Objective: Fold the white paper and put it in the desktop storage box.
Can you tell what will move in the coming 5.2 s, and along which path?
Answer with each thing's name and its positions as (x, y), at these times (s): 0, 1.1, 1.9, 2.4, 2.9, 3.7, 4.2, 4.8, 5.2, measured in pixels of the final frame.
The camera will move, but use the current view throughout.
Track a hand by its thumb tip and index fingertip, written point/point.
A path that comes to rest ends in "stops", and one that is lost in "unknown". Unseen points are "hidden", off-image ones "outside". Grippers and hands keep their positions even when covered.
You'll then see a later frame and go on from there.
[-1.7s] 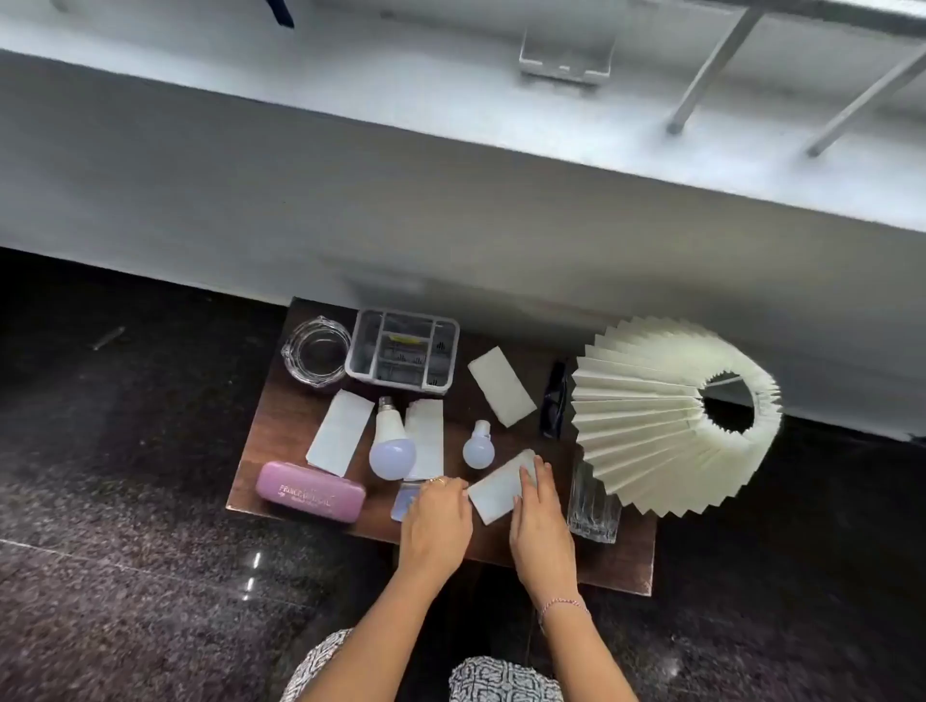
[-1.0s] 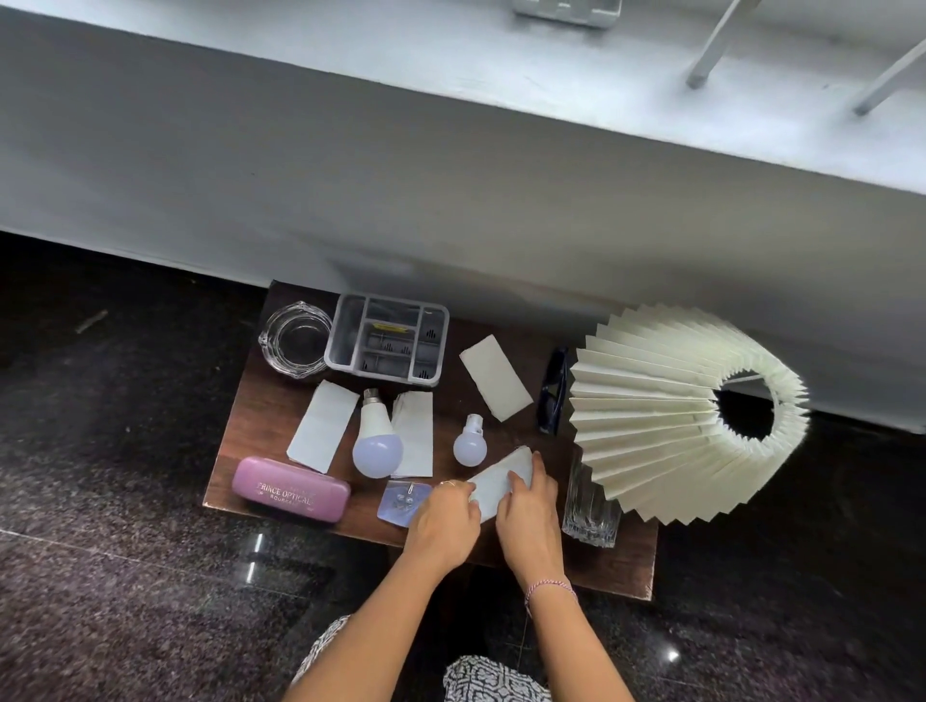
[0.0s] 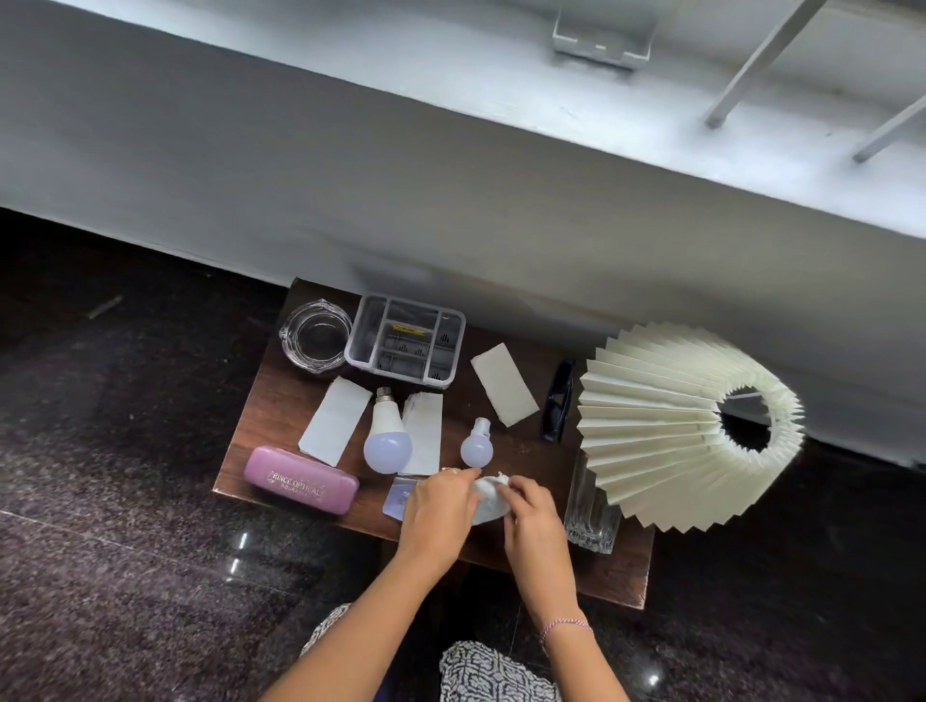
white paper napkin: (489, 498) (458, 406) (411, 307) (415, 294) (414, 305) (400, 298) stops
left hand: (482, 479)/(480, 453) (437, 411)/(436, 414) (392, 320)/(390, 311) (391, 302)/(391, 293) (391, 311)/(396, 298) (350, 363)/(352, 349) (319, 389)/(326, 384) (311, 410)/(307, 394) (323, 406)/(318, 399)
right hand: (508, 509)/(497, 478) (455, 429)/(460, 424) (433, 315)/(433, 307) (437, 309)/(438, 298) (434, 320)/(440, 308) (405, 357)/(402, 351) (345, 414)/(339, 399) (339, 430)/(343, 418) (342, 426)/(344, 415)

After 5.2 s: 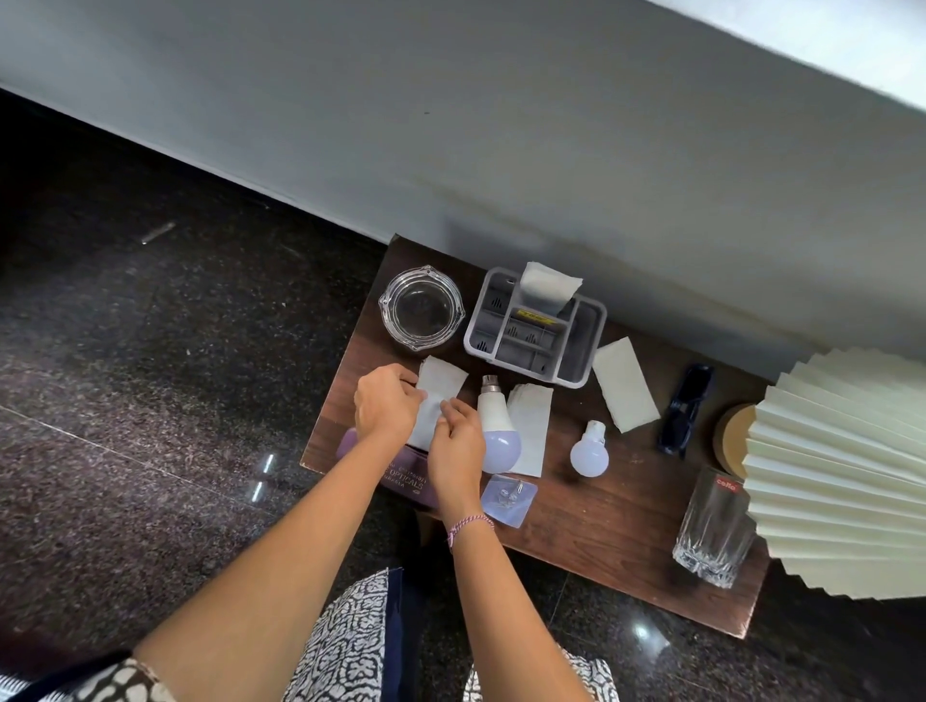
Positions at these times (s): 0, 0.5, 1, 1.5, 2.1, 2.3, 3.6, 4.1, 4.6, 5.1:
white paper napkin: (435, 398) (425, 399) (443, 392) (502, 372) (507, 302) (501, 285) (497, 311) (503, 308) (505, 327) (505, 327)
white paper napkin: (530, 428) (530, 428) (530, 428) (530, 428) (530, 428) (530, 428) (530, 428) (530, 428) (541, 434) (552, 439)
left hand: (421, 388)/(413, 378) (423, 395)/(420, 381) (446, 379)/(443, 376) (490, 351)/(493, 352) (500, 304)/(488, 287) (495, 284)/(481, 283) (503, 323)/(525, 354) (493, 328)/(522, 343) (485, 355)/(492, 326) (555, 411)/(562, 400)
right hand: (446, 416)/(442, 400) (438, 409)/(432, 394) (461, 395)/(450, 377) (506, 362)/(525, 333) (533, 296)/(542, 279) (562, 296)/(540, 297) (544, 300)/(481, 300) (544, 309)/(495, 318) (587, 359)/(535, 340) (560, 470)/(546, 448)

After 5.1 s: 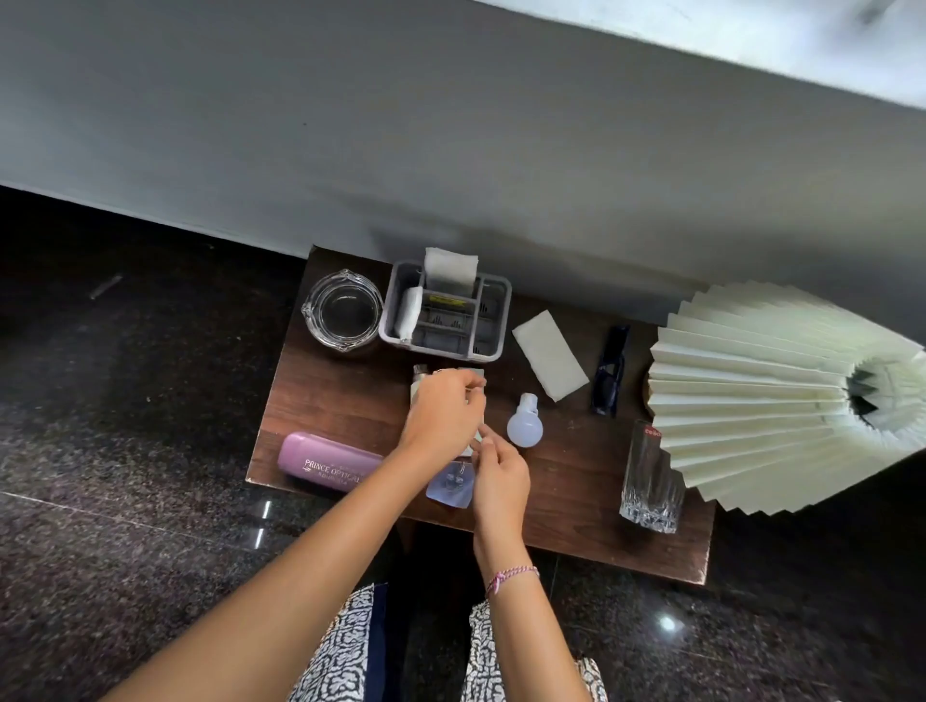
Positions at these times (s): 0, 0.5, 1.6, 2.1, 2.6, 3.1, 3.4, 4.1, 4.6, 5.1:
white paper napkin: (476, 412) (478, 424) (490, 409) (507, 405) (510, 320) (506, 281) (512, 293) (511, 288) (499, 307) (499, 307)
left hand: (473, 384)/(482, 375) (474, 394)/(482, 385) (468, 416)/(497, 390) (489, 389)/(499, 384) (494, 316)/(497, 310) (488, 276)/(508, 287) (462, 249)/(503, 263) (483, 260)/(512, 258) (468, 277)/(483, 280) (399, 270)/(404, 266)
right hand: (488, 441)/(476, 423) (478, 446)/(478, 436) (484, 451)/(469, 433) (513, 435)/(504, 403) (524, 358)/(496, 358) (567, 300)/(501, 286) (593, 299)/(510, 281) (582, 279)/(507, 264) (579, 302)/(513, 283) (563, 306)/(499, 291)

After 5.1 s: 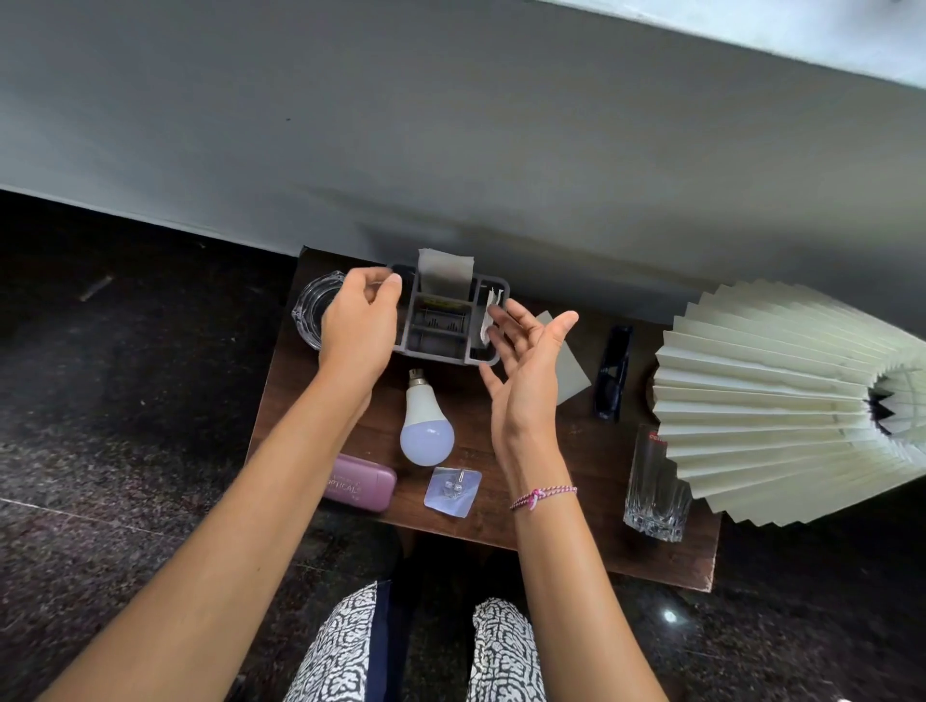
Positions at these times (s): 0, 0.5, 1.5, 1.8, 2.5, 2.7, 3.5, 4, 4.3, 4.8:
white paper napkin: (567, 369) (567, 369) (590, 345) (597, 333) (534, 347) (503, 332) (430, 323) (428, 340) stops
left hand: (391, 274)/(396, 269) (552, 307)/(566, 305) (541, 349)/(547, 313) (561, 333)/(570, 309) (536, 305)/(531, 314) (444, 287)/(472, 293) (426, 330)/(430, 306) (405, 335)/(412, 307) (381, 321)/(362, 277) (369, 300)/(362, 274)
right hand: (563, 311)/(496, 296) (606, 341)/(553, 329) (562, 372)/(553, 369) (564, 373)/(568, 364) (532, 382)/(531, 367) (498, 357)/(501, 366) (454, 328)/(455, 317) (455, 343)/(459, 333) (453, 343)/(464, 335) (448, 352)/(457, 343)

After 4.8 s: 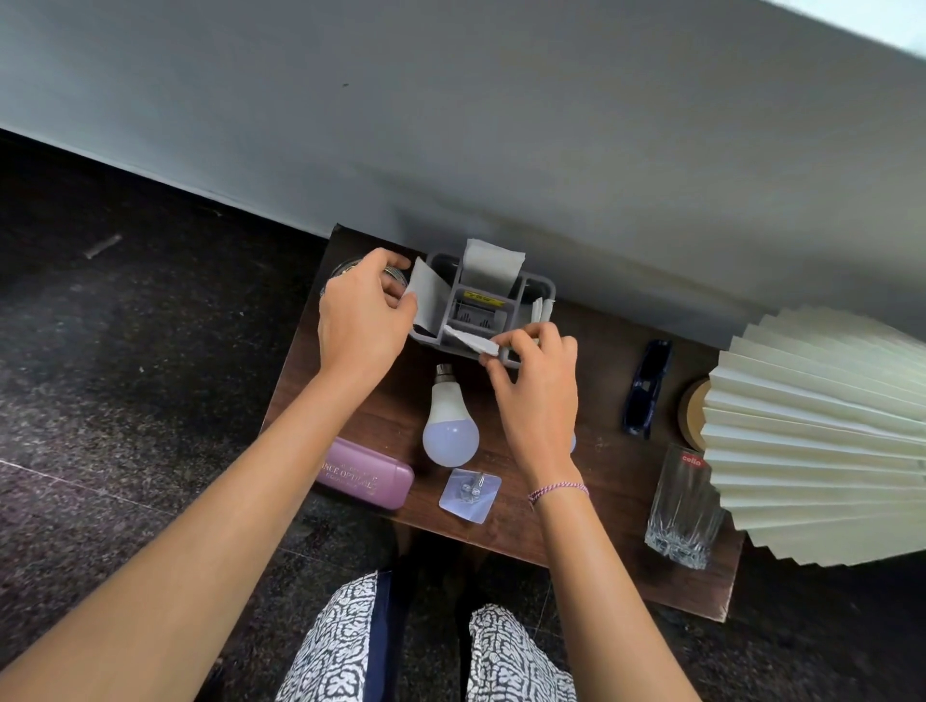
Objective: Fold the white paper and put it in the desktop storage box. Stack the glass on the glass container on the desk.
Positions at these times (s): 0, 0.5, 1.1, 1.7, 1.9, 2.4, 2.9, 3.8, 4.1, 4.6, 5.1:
clear drinking glass: (684, 508) (684, 508) (684, 508) (684, 508) (684, 508) (684, 508) (668, 521) (561, 530) (471, 500) (343, 410) (338, 330)
left hand: (411, 287)/(405, 259) (419, 299)/(397, 253) (529, 354)/(536, 337) (607, 484)/(632, 483) (627, 485)/(644, 489) (647, 470)/(653, 481) (622, 482)/(646, 493) (540, 446)/(526, 516) (452, 457)/(438, 492) (302, 379)/(310, 409) (299, 318)/(298, 343)
right hand: (487, 351)/(497, 341) (494, 369)/(502, 341) (568, 384)/(563, 363) (650, 535)/(639, 523) (692, 562)/(684, 547) (716, 527)/(717, 529) (704, 521)/(694, 523) (589, 542)/(576, 516) (501, 518)/(489, 484) (388, 412)/(376, 442) (347, 308)/(364, 297)

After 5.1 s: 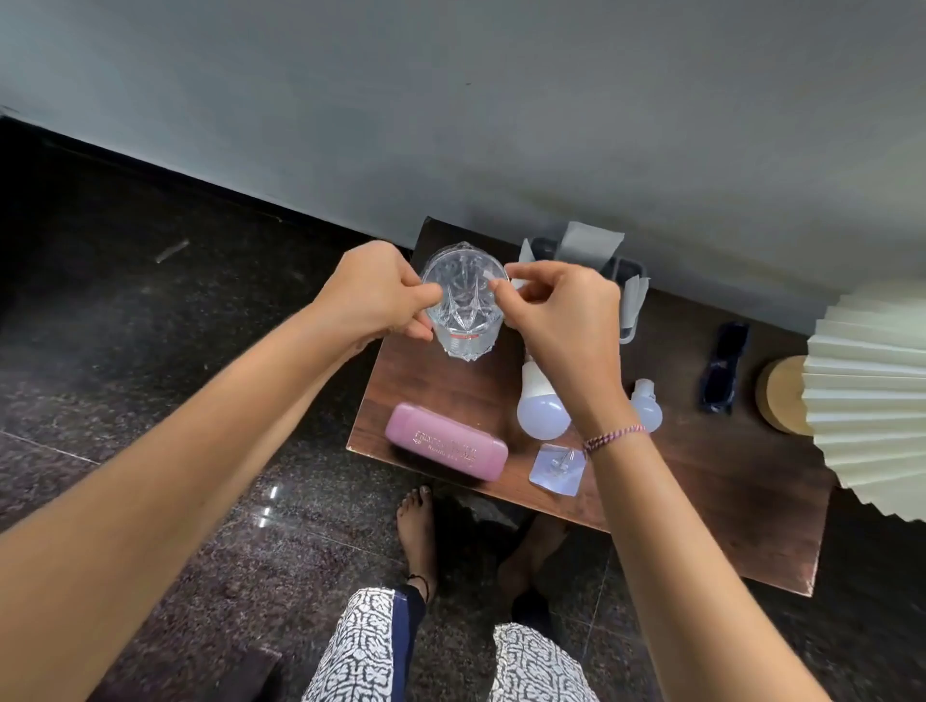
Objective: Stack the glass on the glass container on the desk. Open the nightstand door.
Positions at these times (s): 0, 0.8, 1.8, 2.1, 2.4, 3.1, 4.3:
clear drinking glass: (466, 301) (465, 262) stops
wooden nightstand door: hidden hidden hidden hidden hidden (484, 560) (441, 537)
wooden nightstand door: hidden hidden hidden hidden hidden (708, 638) (658, 594)
left hand: (431, 290)/(431, 313) (453, 253)/(434, 256) (435, 252)/(418, 253) (488, 335)/(492, 334) (530, 470)/(551, 476) (572, 593)/(583, 580) (501, 581)/(438, 555)
right hand: (497, 272)/(502, 266) (509, 246)/(503, 254) (527, 226)/(521, 213) (597, 315)/(571, 295) (615, 439)/(599, 419) (637, 594)/(620, 569) (585, 600)/(613, 593)

